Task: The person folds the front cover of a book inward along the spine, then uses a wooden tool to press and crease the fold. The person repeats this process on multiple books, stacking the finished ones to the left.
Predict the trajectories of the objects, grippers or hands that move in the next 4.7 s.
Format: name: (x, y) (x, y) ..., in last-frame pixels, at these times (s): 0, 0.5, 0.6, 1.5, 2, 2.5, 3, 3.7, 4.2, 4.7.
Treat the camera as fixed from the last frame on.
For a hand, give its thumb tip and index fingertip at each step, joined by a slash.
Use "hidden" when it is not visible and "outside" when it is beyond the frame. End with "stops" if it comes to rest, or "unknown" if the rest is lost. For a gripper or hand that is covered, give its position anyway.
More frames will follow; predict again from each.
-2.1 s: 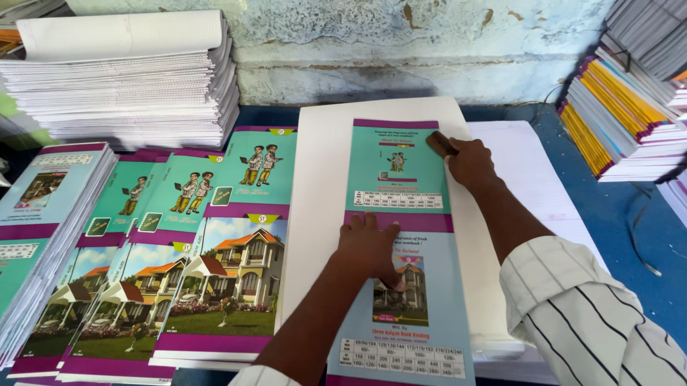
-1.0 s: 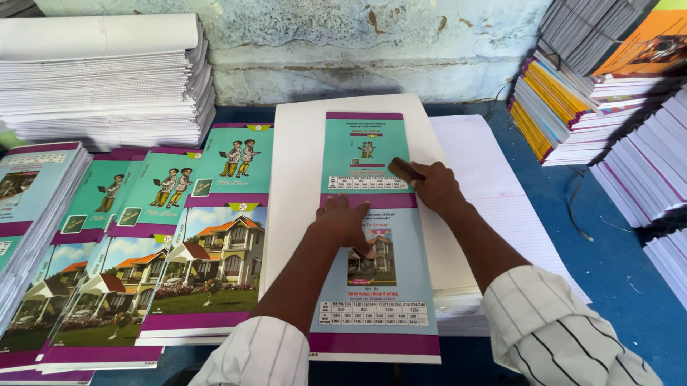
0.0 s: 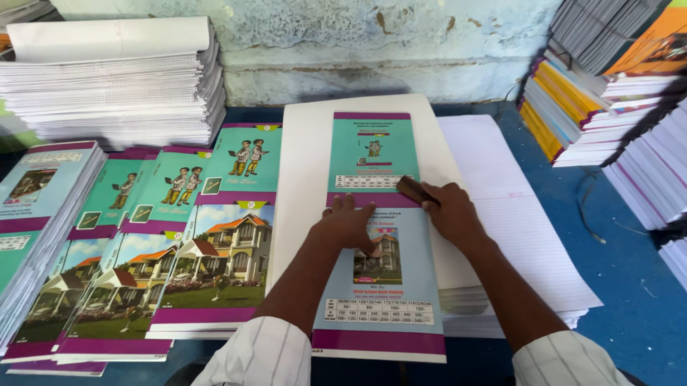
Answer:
flat brown wooden creasing tool: (418, 193) (472, 188) (494, 201) (508, 220) (518, 232) stops
teal and purple book cover with white inside: (376, 199) (376, 199) (376, 199) (376, 199) (374, 199) (371, 192) (359, 174) (343, 163) (312, 170) (277, 170)
left hand: (375, 258)/(372, 203) (375, 260)/(371, 203) (374, 259)/(372, 204) (375, 258)/(367, 221) (373, 260)/(373, 236) (428, 252)/(373, 232) (425, 229)/(369, 197) (366, 199)/(347, 179) (301, 192)/(303, 179) (224, 215)/(234, 195)
right hand: (424, 204)/(424, 182) (480, 200)/(478, 178) (509, 206)/(499, 188) (452, 202)/(460, 189) (422, 209)/(426, 217) (423, 190)/(413, 209) (454, 163)/(398, 184) (399, 196)/(385, 215) (389, 207)/(386, 225) (387, 212)/(389, 224)

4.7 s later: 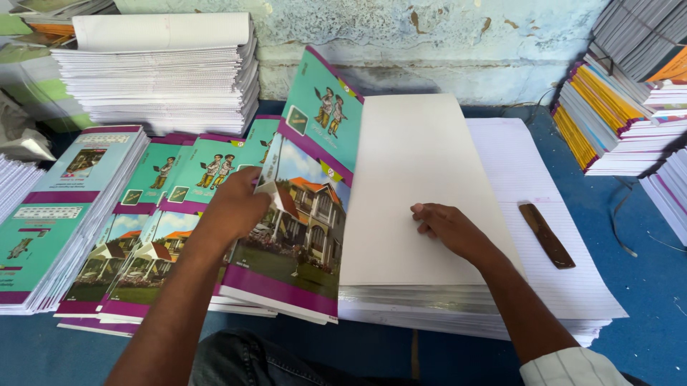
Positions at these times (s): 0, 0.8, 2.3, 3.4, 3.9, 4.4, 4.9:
teal and purple book cover with white inside: (313, 161) (271, 168) (272, 190) stops
left hand: (265, 198)/(274, 181) (217, 208)/(211, 181) (289, 216)/(280, 201) (336, 237)/(308, 214) (334, 238)/(308, 214) (334, 237)/(308, 214) (319, 219)/(303, 214)
right hand: (417, 207)/(417, 220) (415, 220)/(418, 215) (421, 216)/(423, 214) (508, 236)/(526, 230) (504, 238)/(525, 231) (513, 230)/(519, 214) (516, 228)/(521, 218)

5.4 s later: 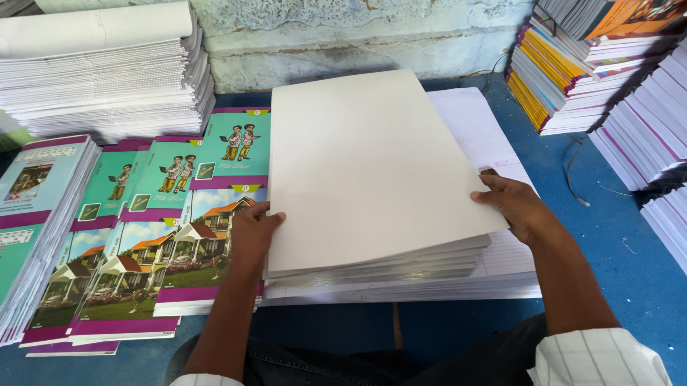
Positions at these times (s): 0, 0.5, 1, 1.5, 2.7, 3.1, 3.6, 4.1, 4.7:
teal and purple book cover with white inside: (367, 163) (383, 164) (406, 163) (415, 163) (405, 168) (400, 168) (394, 169) (391, 149) (373, 135)
left hand: (283, 216)/(270, 205) (302, 219)/(285, 205) (325, 218)/(306, 203) (336, 218)/(315, 203) (333, 216)/(335, 205) (352, 208)/(356, 197) (360, 176)/(342, 202) (344, 164)/(353, 184) (345, 168)/(347, 180)
right hand: (474, 195)/(475, 180) (498, 181)/(495, 178) (530, 161)/(518, 167) (538, 158)/(518, 153) (486, 149)/(476, 139) (458, 177)/(449, 144) (413, 193)/(413, 163) (384, 208)/(380, 177) (361, 219)/(358, 191)

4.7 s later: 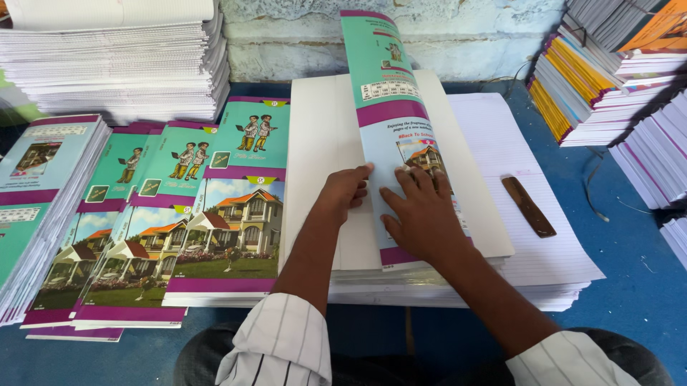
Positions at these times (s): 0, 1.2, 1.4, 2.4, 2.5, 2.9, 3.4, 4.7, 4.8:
teal and purple book cover with white inside: (399, 134) (389, 128) (388, 128) (385, 134) (385, 133) (385, 130) (384, 132) (377, 137) (378, 137)
left hand: (369, 165)/(368, 178) (360, 164)/(365, 175) (360, 168)/(347, 179) (360, 183)/(337, 178) (361, 184)/(338, 179) (364, 183)/(339, 179) (355, 182)/(326, 173) (337, 182)/(327, 176) (337, 182)/(327, 176)
right hand: (386, 219)/(384, 190) (391, 146)/(402, 122) (388, 146)/(399, 121) (377, 157)/(389, 128) (379, 159)/(389, 129) (389, 149)/(402, 122) (385, 155)/(399, 126) (375, 159)/(388, 131) (374, 160)/(388, 131)

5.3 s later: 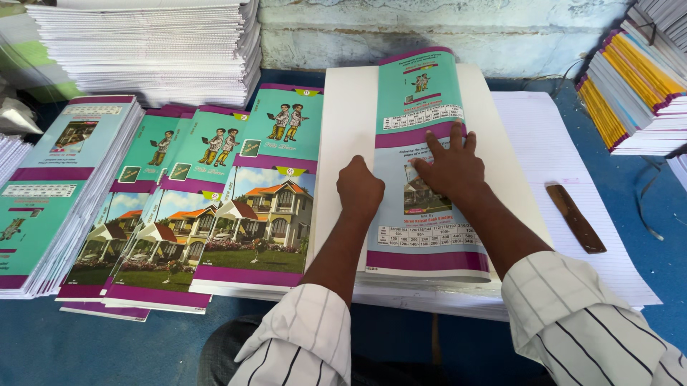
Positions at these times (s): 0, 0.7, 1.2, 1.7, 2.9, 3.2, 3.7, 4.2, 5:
left hand: (373, 181)/(365, 171) (398, 185)/(387, 173) (402, 169)/(394, 160) (397, 176)/(393, 162) (397, 183)/(391, 163) (414, 204)/(392, 165) stops
right hand: (413, 163)/(430, 132) (412, 164)/(429, 133) (429, 148)/(433, 128) (426, 152)/(439, 118) (426, 162)/(446, 130) (424, 161)/(446, 130) (421, 165)/(451, 141) (419, 187)/(459, 161) (423, 209)/(464, 177)

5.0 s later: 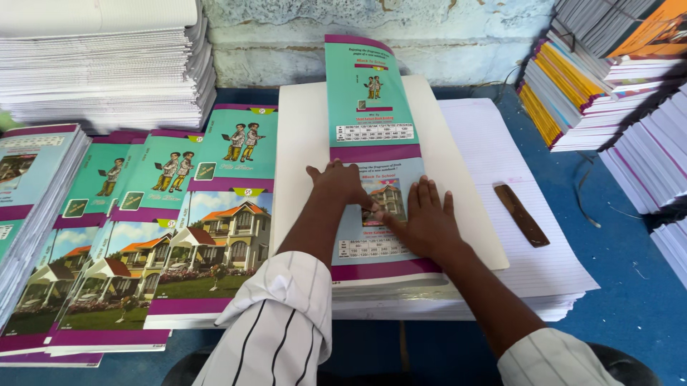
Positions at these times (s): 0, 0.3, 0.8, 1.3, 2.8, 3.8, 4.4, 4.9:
flat brown wooden creasing tool: (521, 214) (521, 214) (521, 214) (521, 214) (447, 151) (413, 154) (418, 172) (424, 192)
left hand: (374, 213)/(352, 172) (375, 214)/(352, 170) (375, 214)/(354, 167) (373, 216)/(364, 169) stops
right hand: (381, 216)/(418, 182) (384, 219)/(421, 183) (403, 207)/(414, 192) (444, 190)/(444, 178) (457, 158)/(451, 148) (429, 157)/(420, 155) (439, 177)/(426, 170) (444, 193)/(432, 188)

